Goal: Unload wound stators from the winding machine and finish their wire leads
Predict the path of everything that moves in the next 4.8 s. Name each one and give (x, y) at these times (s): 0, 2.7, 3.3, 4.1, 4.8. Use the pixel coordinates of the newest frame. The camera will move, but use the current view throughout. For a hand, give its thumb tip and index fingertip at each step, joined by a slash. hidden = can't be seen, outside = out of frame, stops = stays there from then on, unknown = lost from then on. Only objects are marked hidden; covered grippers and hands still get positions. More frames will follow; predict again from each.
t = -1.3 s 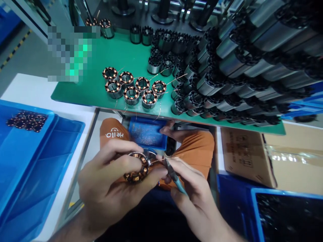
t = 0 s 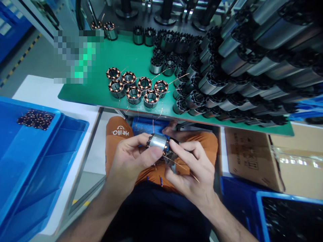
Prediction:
copper-wound stator: (117, 89) (117, 89) (100, 95) (153, 158) (149, 151)
teal-handled wire cutters: (172, 160) hidden (171, 161) (188, 169) (182, 161)
left hand: (163, 145)/(159, 150) outside/(19, 102) (113, 102)/(112, 103) (174, 157)/(159, 161) (167, 149)/(152, 154)

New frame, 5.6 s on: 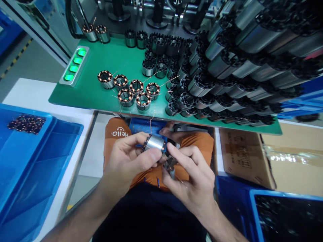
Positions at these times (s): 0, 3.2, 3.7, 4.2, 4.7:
copper-wound stator: (155, 145) (48, 139) hidden hidden hidden
copper-wound stator: (105, 79) (105, 79) (105, 79) (74, 79) (131, 159)
teal-handled wire cutters: (171, 163) hidden hidden hidden (176, 173)
left hand: (161, 148)/(158, 147) (61, 139)/(56, 139) (23, 100)/(16, 94) (83, 83)/(81, 86) (157, 156)/(138, 167)

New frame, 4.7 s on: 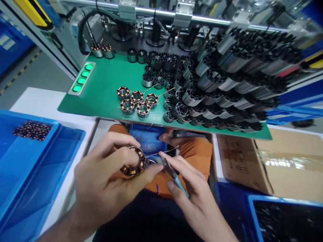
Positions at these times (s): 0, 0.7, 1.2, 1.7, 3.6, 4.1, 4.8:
copper-wound stator: (133, 161) (137, 175) (130, 152) (149, 152) (55, 160) (70, 154) hidden
teal-handled wire cutters: (174, 175) (175, 184) (170, 161) (165, 170) hidden hidden (155, 156)
left hand: (156, 159)/(139, 168) (161, 168)/(140, 183) (138, 153)/(133, 157) (155, 157)/(153, 154) (58, 157)/(54, 156) (72, 155)/(70, 150) (118, 110)/(118, 105)
right hand: (169, 177)/(159, 153) (170, 185)/(160, 162) (166, 166)/(159, 146) (163, 172)/(161, 148) unknown

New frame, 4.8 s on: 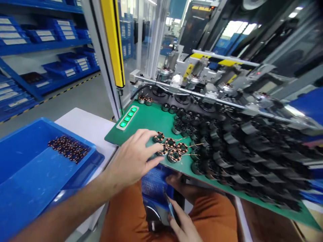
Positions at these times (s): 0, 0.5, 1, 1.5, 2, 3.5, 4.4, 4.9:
copper-wound stator: (161, 150) (175, 197) (188, 228) outside (175, 227) (187, 207) (42, 172) (74, 173)
teal-handled wire cutters: (171, 208) (199, 230) outside outside outside (200, 231) hidden hidden
left hand: (160, 155)/(160, 150) (180, 197)/(183, 205) (211, 233)/(196, 234) outside (195, 232)/(184, 235) (195, 215)/(191, 213) (55, 169)/(47, 172) (81, 173)/(76, 173)
right hand: (167, 213)/(165, 198) (196, 238)/(186, 209) outside/(210, 218) outside/(212, 236) outside/(191, 218) (190, 232)/(199, 206) unknown

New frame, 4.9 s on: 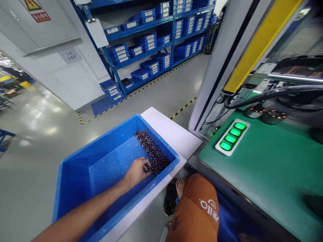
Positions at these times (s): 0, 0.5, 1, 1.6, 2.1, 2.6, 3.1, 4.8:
copper-wound stator: outside outside outside hidden hidden hidden outside (140, 155)
left hand: (153, 171)/(150, 168) (192, 171)/(191, 160) outside unknown

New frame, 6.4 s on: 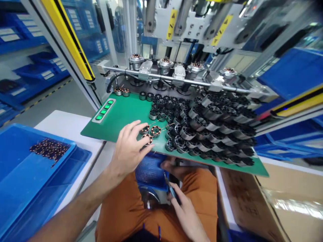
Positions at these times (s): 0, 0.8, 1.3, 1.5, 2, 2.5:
copper-wound stator: (147, 140) (146, 192) (142, 198) (137, 191) (154, 181) (156, 185)
teal-handled wire cutters: (171, 190) (175, 204) (174, 209) (173, 201) (166, 200) (167, 203)
left hand: (152, 143)/(148, 144) (164, 189)/(151, 197) (162, 191)/(150, 201) (153, 186)/(143, 197) (158, 190)/(155, 188) (160, 193)/(157, 191)
right hand: (169, 192)/(165, 182) (168, 213)/(166, 187) (170, 213)/(161, 191) (169, 207)/(158, 187) (166, 206)/(164, 180) (164, 207)/(165, 183)

